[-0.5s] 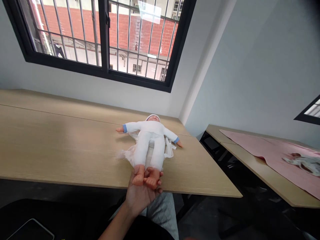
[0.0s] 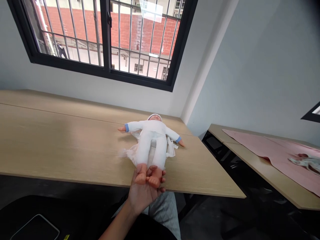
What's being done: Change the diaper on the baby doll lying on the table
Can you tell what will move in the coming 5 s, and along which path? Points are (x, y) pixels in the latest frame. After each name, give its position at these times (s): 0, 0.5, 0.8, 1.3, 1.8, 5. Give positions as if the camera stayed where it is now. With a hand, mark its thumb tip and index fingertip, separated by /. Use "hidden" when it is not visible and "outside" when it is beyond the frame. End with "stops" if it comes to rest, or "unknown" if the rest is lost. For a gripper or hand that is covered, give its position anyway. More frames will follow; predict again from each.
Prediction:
white diaper with orange trim: (150, 153) (150, 153) (150, 153) (150, 153) (148, 159) (155, 137)
left hand: (144, 165)/(155, 169) (133, 174)/(153, 167) (133, 184)/(153, 177) (144, 177)/(140, 160) (133, 169)/(141, 163) (139, 123)/(139, 130)

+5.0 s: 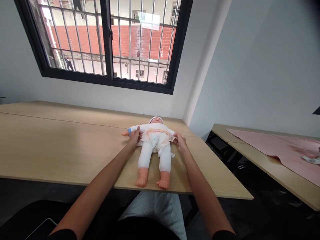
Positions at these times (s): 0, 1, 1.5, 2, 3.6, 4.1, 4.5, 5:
left hand: (141, 126)/(141, 133) (152, 132)/(154, 128) (145, 126)/(146, 126) (172, 142)/(171, 145) (180, 146)/(175, 148) (182, 151)/(178, 153) unknown

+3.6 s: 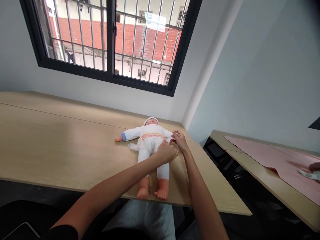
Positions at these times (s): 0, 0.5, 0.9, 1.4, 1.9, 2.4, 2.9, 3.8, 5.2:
white diaper with orange trim: (152, 141) (153, 142) (153, 141) (158, 146) (156, 145) (155, 143) (153, 143) (149, 143) (150, 142)
left hand: (178, 153)/(172, 154) (179, 158)/(175, 160) unknown
right hand: (171, 135)/(173, 134) (166, 137)/(167, 134) (164, 136)/(163, 134) (182, 128)/(175, 130) (179, 134)/(173, 137) (177, 133)/(171, 137) (171, 131)/(168, 137) (138, 142)/(139, 140) (153, 138)/(153, 132)

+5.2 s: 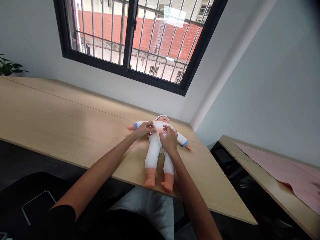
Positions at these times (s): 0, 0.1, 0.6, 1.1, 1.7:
right hand: (162, 133)/(163, 127) (162, 132)/(162, 128) (164, 130)/(164, 131) (165, 133)/(166, 133) (168, 131)/(163, 133)

